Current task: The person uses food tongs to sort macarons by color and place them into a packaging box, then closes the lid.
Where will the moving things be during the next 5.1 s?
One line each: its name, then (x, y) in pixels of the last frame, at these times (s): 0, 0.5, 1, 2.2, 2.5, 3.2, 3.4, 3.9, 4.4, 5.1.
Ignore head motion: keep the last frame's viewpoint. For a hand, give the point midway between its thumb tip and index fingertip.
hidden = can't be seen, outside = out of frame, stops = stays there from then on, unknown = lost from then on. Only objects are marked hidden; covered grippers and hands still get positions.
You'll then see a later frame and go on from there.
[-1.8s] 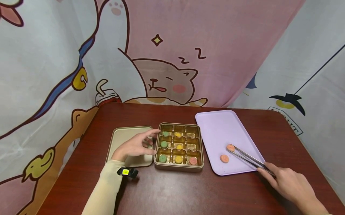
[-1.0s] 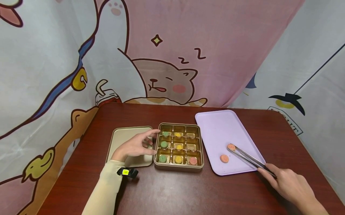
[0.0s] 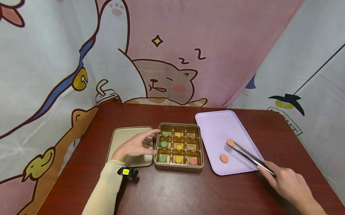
metal food tongs: (256, 160) (252, 156) (240, 154) (220, 155) (222, 154) (232, 158) (235, 159) (242, 164) (250, 167) (248, 169)
pink macaron: (230, 143) (226, 138) (215, 138) (193, 146) stops
right hand: (265, 168) (262, 165) (251, 164) (230, 161) (233, 162) (243, 166) (246, 168) (254, 172) (262, 175) (262, 177)

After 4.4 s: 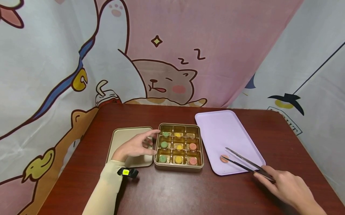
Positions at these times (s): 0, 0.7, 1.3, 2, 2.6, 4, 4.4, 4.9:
metal food tongs: (250, 167) (248, 169) (249, 169) (249, 168) (249, 165) (226, 148) (219, 142) (219, 141)
pink macaron: (224, 158) (224, 158) (224, 156) (224, 155) (224, 150) (200, 134) (194, 129) (191, 135)
right hand: (262, 174) (262, 176) (261, 176) (260, 177) (262, 177) (236, 156) (229, 149) (228, 147)

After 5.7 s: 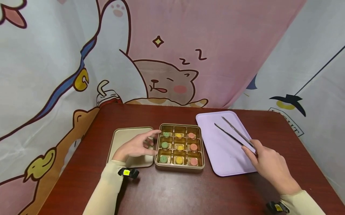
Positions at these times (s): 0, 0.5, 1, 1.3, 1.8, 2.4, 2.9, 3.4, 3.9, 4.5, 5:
metal food tongs: (241, 139) (266, 141) (281, 152) (284, 157) (284, 160) (282, 163) (282, 164) (282, 164) (284, 167) stops
right hand: (252, 147) (278, 153) (293, 164) (296, 167) (295, 168) (291, 171) (289, 172) (291, 169) (263, 148) (214, 140) (183, 139)

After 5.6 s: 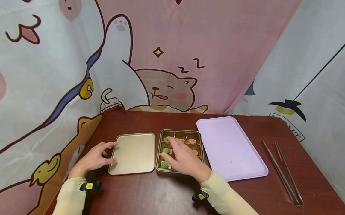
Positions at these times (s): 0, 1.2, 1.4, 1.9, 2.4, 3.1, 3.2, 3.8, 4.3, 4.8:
square gold tin lid: (134, 153) (131, 152) (130, 151) (130, 148) (136, 147) (151, 149) (156, 149) (183, 150) (183, 149) (182, 145)
left hand: (121, 154) (117, 148) (116, 147) (115, 144) (120, 142) (136, 141) (140, 141) (165, 142) (167, 143) (162, 141)
right hand: (167, 146) (164, 147) (164, 147) (164, 147) (162, 145) (177, 148) (182, 148) (208, 149) (209, 146) (210, 144)

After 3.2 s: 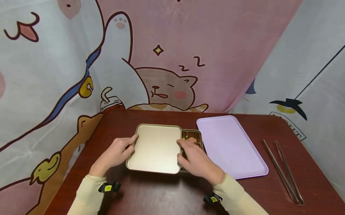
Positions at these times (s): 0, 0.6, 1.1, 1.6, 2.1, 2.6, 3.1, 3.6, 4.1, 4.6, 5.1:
square gold tin lid: (156, 148) (183, 149) (183, 148) (182, 144) (182, 132) (182, 135) (181, 140) (180, 145) (181, 148) stops
left hand: (140, 140) (165, 141) (167, 142) (162, 140) (162, 139) (163, 125) (164, 130) (165, 135) (166, 137) stops
right hand: (182, 147) (208, 148) (209, 145) (210, 143) (211, 141) (208, 132) (206, 133) (204, 139) (204, 142) stops

